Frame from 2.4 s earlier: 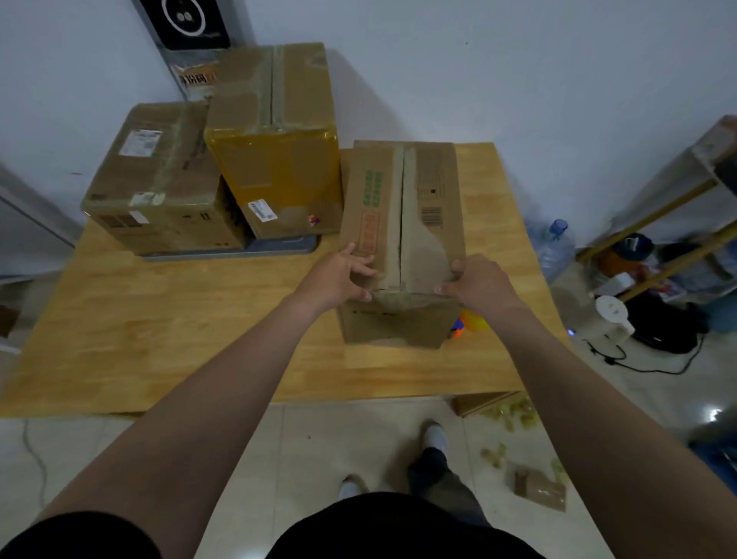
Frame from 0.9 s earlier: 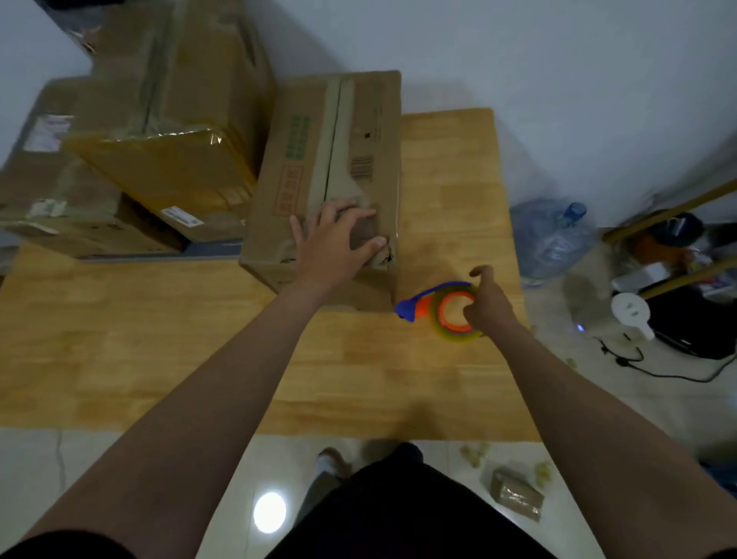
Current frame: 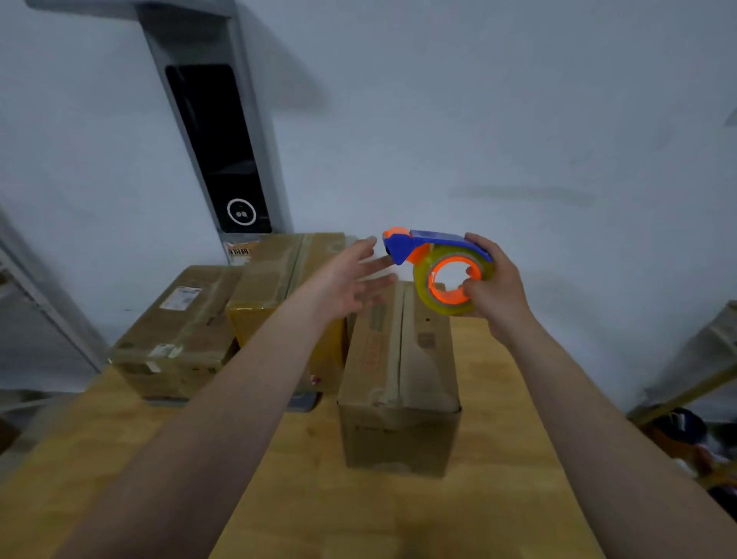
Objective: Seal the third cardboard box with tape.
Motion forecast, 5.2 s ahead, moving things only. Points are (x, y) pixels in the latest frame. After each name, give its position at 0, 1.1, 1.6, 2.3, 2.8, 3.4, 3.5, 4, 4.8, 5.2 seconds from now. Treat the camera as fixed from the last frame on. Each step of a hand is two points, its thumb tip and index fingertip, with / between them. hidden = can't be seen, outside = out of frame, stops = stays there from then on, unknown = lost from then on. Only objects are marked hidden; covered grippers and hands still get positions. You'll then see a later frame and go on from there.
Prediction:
blue and orange tape dispenser: (442, 267) (432, 253) (431, 339) (463, 384) (424, 402) (416, 399) (415, 397) (412, 387) (440, 332) (445, 324)
left hand: (379, 241)/(378, 254) (370, 254)/(372, 255) (372, 342)/(367, 318) (345, 374)/(327, 357) (323, 394)/(307, 383) (324, 394)/(308, 381) (329, 393)/(309, 381) (331, 390)/(318, 378) (368, 348)/(355, 340) (371, 330)/(361, 326)
right hand: (465, 289)/(467, 237) (458, 266)/(463, 214) (462, 352)/(454, 296) (501, 398)/(486, 350) (451, 415)/(446, 372) (440, 409)/(431, 368) (438, 406)/(431, 366) (437, 386)/(429, 356) (455, 326)/(453, 310) (459, 319)/(457, 305)

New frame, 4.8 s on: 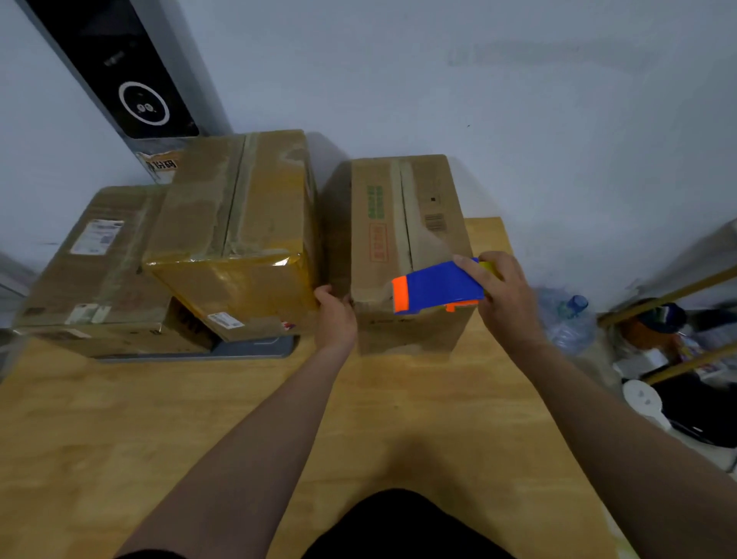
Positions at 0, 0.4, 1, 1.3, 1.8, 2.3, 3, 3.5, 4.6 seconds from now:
cardboard box with red and green print: (409, 248) (409, 248) (409, 248) (409, 248) (409, 248) (409, 248) (409, 248) (400, 232) (398, 230)
blue and orange tape dispenser: (442, 286) (448, 273) (445, 266) (446, 267) (449, 266) (499, 261) (496, 265) (477, 271) (516, 269)
left hand: (347, 297)/(329, 287) (350, 275)/(335, 269) (381, 266)/(344, 269) (368, 266)/(340, 254) (372, 261)/(337, 256) (371, 260)/(340, 256) (424, 254)/(410, 229) (406, 257)/(393, 227) (410, 252)/(408, 233)
right hand: (463, 278)/(460, 252) (469, 268)/(465, 242) (471, 272)/(463, 237) (479, 273)/(464, 238) (478, 271)/(466, 236) (540, 271)/(518, 231) (530, 275)/(518, 237) (502, 286)/(494, 244) (544, 277)/(536, 248)

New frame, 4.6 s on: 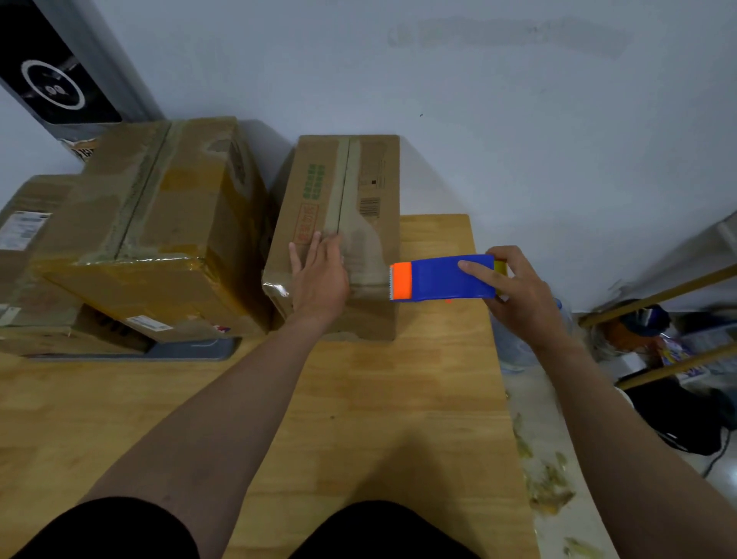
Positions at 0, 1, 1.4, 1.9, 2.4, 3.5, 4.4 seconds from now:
blue and orange tape dispenser: (447, 279) (450, 280) (475, 275) (459, 283) (456, 359) (424, 392) (424, 392)
left hand: (335, 257)/(337, 235) (398, 275)/(382, 233) (397, 273)/(384, 234) (398, 273)/(381, 234) (399, 275)/(380, 234) (288, 312)/(310, 269) (321, 274)/(306, 245)
right hand: (478, 289)/(463, 258) (480, 288)/(467, 252) (510, 282)/(497, 247) (471, 296)/(468, 259) (487, 348)/(459, 323) (349, 295)/(337, 276) (356, 276)/(370, 251)

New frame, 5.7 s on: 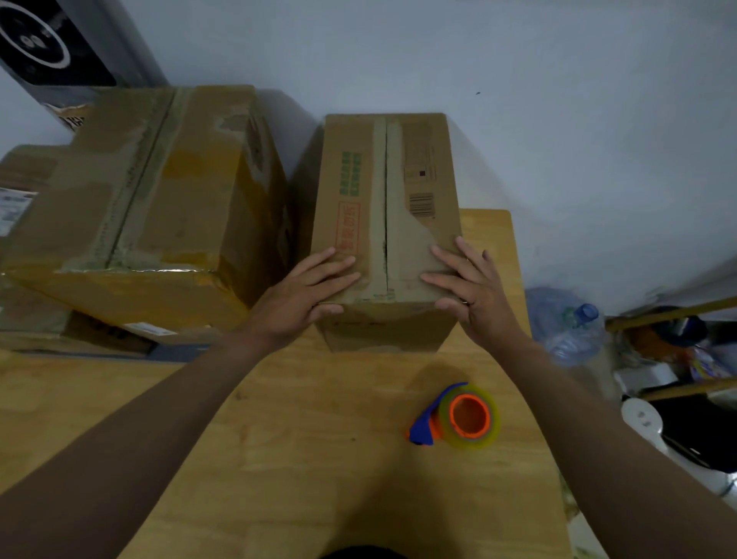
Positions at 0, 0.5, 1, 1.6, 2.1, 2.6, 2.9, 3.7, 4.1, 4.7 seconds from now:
cardboard box with red and green print: (386, 228) (386, 235) (386, 232) (384, 234) (363, 315) (352, 345) (342, 357) (223, 479) (226, 472) (246, 430)
left hand: (343, 301)/(354, 268) (360, 293)/(315, 245) (373, 284)/(307, 250) (364, 289)/(305, 252) (331, 401)/(350, 366) (322, 440)/(344, 407) (308, 478)/(325, 432) outside outside/(209, 541) (302, 539)/(253, 454)
right hand: (436, 292)/(425, 271) (416, 292)/(428, 254) (423, 275)/(448, 238) (422, 280)/(446, 241) (390, 399)/(403, 333) (379, 451)/(397, 371) (370, 476)/(386, 396) outside outside (321, 438)/(332, 386)

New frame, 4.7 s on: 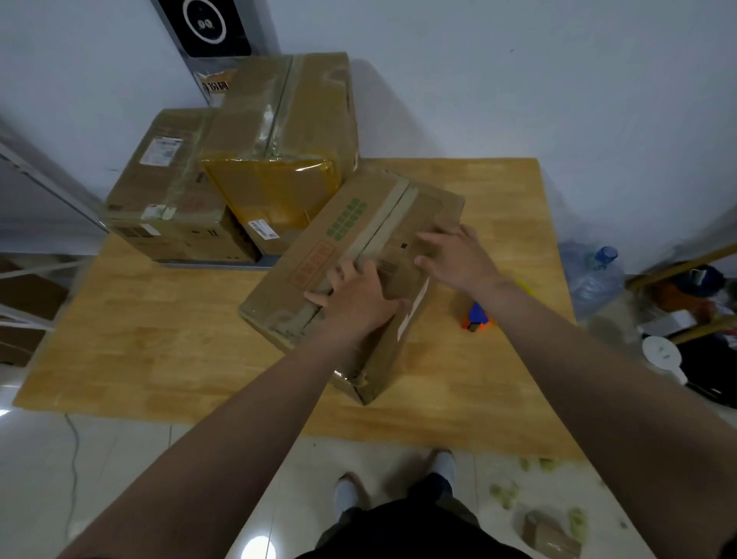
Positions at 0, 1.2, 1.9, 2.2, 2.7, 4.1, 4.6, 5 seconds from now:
cardboard box with red and green print: (355, 274) (310, 309) (292, 325) (300, 333) (389, 351) (427, 173) (429, 188) (429, 188)
blue and orange tape dispenser: (484, 311) (484, 311) (484, 311) (484, 311) (484, 311) (484, 311) (499, 305) (544, 264)
left hand: (412, 301)/(373, 265) (292, 353)/(309, 303) (308, 394)/(315, 369) (325, 403)/(316, 372) (407, 471)/(391, 399) (454, 236)/(460, 202) (465, 238)/(463, 205) (479, 222)/(469, 197)
right hand: (415, 258)/(418, 235) (390, 328)/(417, 324) (360, 322)/(367, 272) (360, 340)/(377, 285) (435, 411)/(461, 358) (512, 271)/(499, 251) (523, 296)/(505, 279) (564, 280)/(563, 246)

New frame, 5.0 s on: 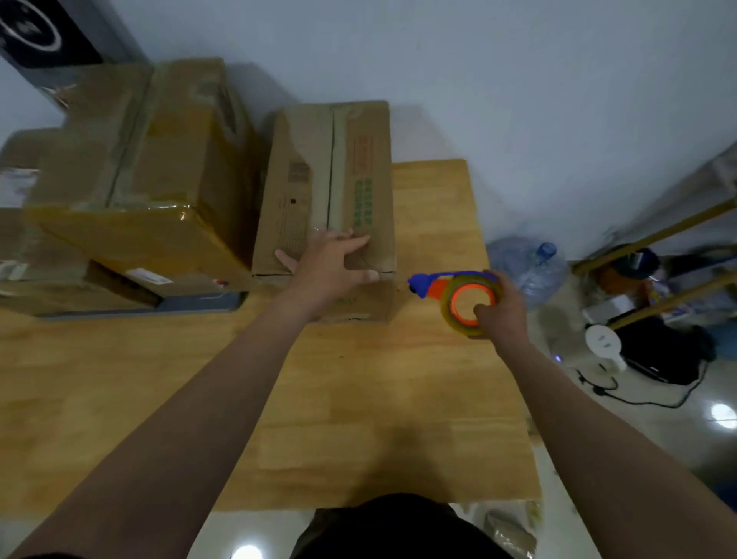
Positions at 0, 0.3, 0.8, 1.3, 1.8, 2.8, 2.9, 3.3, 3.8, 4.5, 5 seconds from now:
blue and orange tape dispenser: (461, 300) (443, 195) outside outside (343, 46) (356, 273) (351, 272) (352, 268) (353, 261) (359, 228) (360, 214)
left hand: (377, 268)/(368, 235) (329, 188)/(316, 174) outside outside (218, 63)/(164, 11) (224, 272)/(203, 258) (222, 270)/(203, 258) (234, 267)/(218, 259) (249, 267)/(228, 263) (266, 228)/(244, 217) (296, 218)/(255, 209)
right hand: (483, 315)/(482, 276) (476, 225)/(478, 153) outside outside (420, 69)/outside (401, 280)/(376, 229) (393, 278)/(369, 226) (384, 277)/(367, 227) (382, 270)/(369, 226) (398, 239)/(376, 198) (398, 222)/(378, 181)

